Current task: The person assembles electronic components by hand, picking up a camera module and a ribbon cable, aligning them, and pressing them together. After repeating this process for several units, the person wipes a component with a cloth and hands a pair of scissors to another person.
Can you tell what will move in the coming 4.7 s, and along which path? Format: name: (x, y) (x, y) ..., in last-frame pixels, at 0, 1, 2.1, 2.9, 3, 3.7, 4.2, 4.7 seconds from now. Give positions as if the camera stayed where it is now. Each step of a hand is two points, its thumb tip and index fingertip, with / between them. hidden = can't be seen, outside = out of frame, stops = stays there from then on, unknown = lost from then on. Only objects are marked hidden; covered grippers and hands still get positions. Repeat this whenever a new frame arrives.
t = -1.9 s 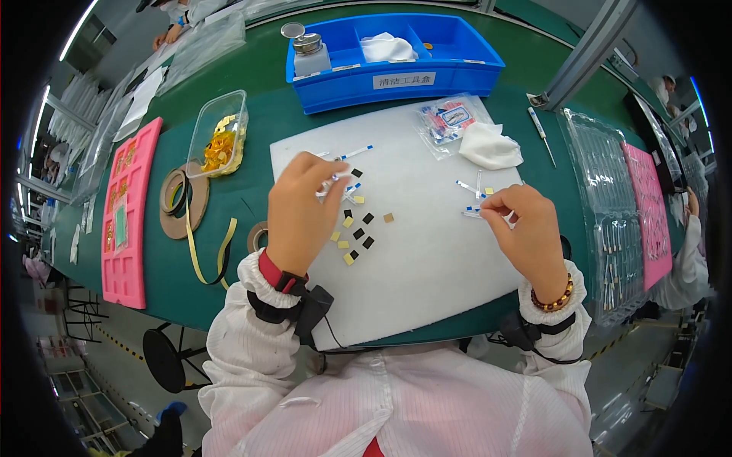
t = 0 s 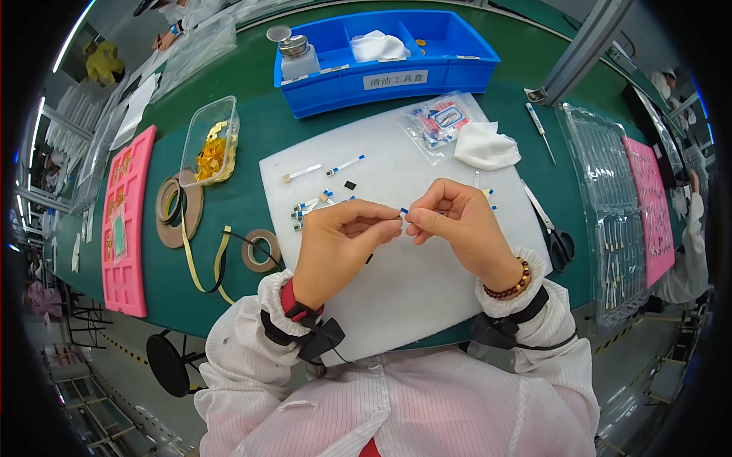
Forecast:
white ribbon cable with blue ends: (407, 214) (401, 222) (420, 210) (421, 211) (419, 211) (419, 210) (421, 213) (389, 217)
small square camera module: (400, 215) (393, 217) (382, 207) (396, 222) (395, 222) (395, 220) (399, 224) hidden
left hand: (390, 226)/(392, 214) (383, 217)/(393, 205) (376, 211)/(385, 200) (390, 225)/(399, 216) (389, 225)/(399, 216) (391, 225)/(396, 201) stops
right hand: (415, 211)/(418, 212) (408, 224)/(403, 217) (412, 213)/(405, 205) (410, 215)/(406, 197) (409, 216)/(405, 199) (407, 213)/(404, 197) (409, 218)/(408, 206) (409, 222)/(406, 218)

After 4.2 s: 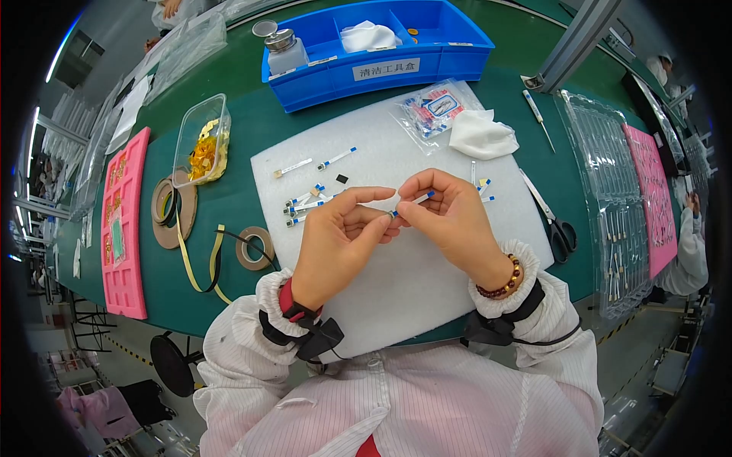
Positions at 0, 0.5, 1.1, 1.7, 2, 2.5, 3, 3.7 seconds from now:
black-handled scissors: (551, 218) (551, 218) (551, 218) (546, 206) (561, 206) (344, 67) (133, 63) (190, 42)
white ribbon cable with blue ends: (413, 202) (380, 207) (379, 196) (310, 179) (284, 209) hidden hidden hidden
left hand: (385, 220)/(389, 193) (384, 221)/(384, 193) (377, 206)/(382, 187) (321, 175)/(317, 157) (286, 207)/(285, 188) (328, 143)/(355, 111) (127, 69)/(139, 65) (187, 49)/(194, 48)
right hand: (400, 208)/(399, 195) (401, 212)/(398, 207) (400, 209)/(404, 199) (540, 225)/(553, 215) (563, 218)/(577, 199) (386, 101)/(330, 80) (404, 195)/(385, 183) (452, 193)/(440, 184)

